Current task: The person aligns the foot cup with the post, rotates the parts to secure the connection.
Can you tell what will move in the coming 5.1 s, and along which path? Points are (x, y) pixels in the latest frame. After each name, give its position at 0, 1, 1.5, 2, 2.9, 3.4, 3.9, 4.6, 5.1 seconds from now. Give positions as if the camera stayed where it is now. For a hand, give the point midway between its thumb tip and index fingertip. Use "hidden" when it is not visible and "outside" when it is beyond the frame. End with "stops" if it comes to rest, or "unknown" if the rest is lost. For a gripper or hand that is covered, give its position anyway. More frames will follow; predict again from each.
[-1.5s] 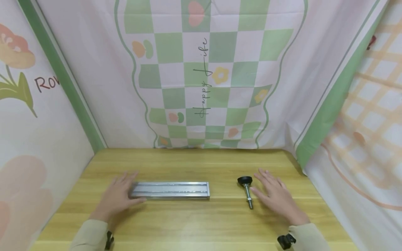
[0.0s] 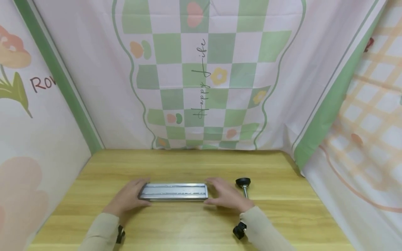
silver aluminium profile post: (173, 191) (174, 192) (174, 192) (175, 189) (177, 181) (179, 179) (183, 175) (191, 170) (196, 172)
left hand: (159, 191) (160, 192) (159, 193) (160, 191) (165, 188) (168, 188) (175, 187) (189, 187) (202, 188)
right hand: (213, 191) (209, 192) (209, 191) (209, 185) (210, 174) (208, 169) (209, 161) (208, 152) (204, 150)

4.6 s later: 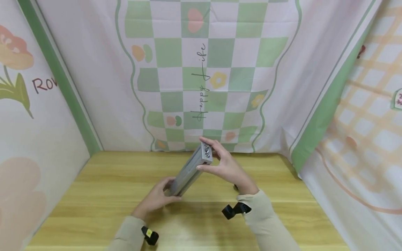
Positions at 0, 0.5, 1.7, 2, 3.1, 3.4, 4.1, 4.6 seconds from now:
silver aluminium profile post: (190, 172) (195, 173) (196, 175) (196, 175) (197, 174) (197, 175) (199, 173) (201, 172)
left hand: (188, 188) (201, 189) (200, 170) (200, 170) (203, 172) (204, 172) (206, 174) (205, 176)
right hand: (207, 153) (204, 150) (203, 150) (203, 149) (205, 148) (207, 149) (211, 151) (215, 149)

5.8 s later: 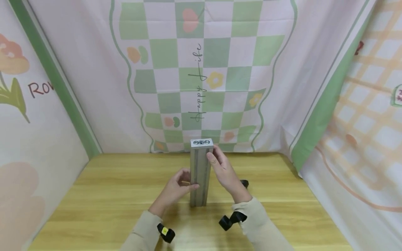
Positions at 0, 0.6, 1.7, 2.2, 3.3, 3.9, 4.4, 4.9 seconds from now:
black foot cup with threaded stem: (244, 185) (244, 185) (244, 185) (244, 185) (243, 194) (243, 195) (242, 189) (244, 185)
left hand: (205, 179) (204, 160) stops
right hand: (215, 148) (215, 148) (219, 152) (232, 162) (247, 178) (246, 182) (249, 182) (255, 180)

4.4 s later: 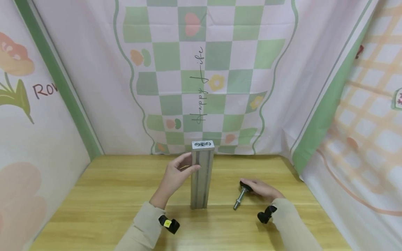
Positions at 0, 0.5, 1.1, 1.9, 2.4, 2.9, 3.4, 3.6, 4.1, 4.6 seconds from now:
black foot cup with threaded stem: (243, 191) (245, 187) (247, 180) (245, 159) (245, 145) (244, 131) (240, 121) (236, 119) (227, 117) (209, 125)
right hand: (250, 184) (256, 182) (258, 175) (256, 148) (256, 133) (255, 116) (252, 106) (248, 103) (233, 101) (214, 109)

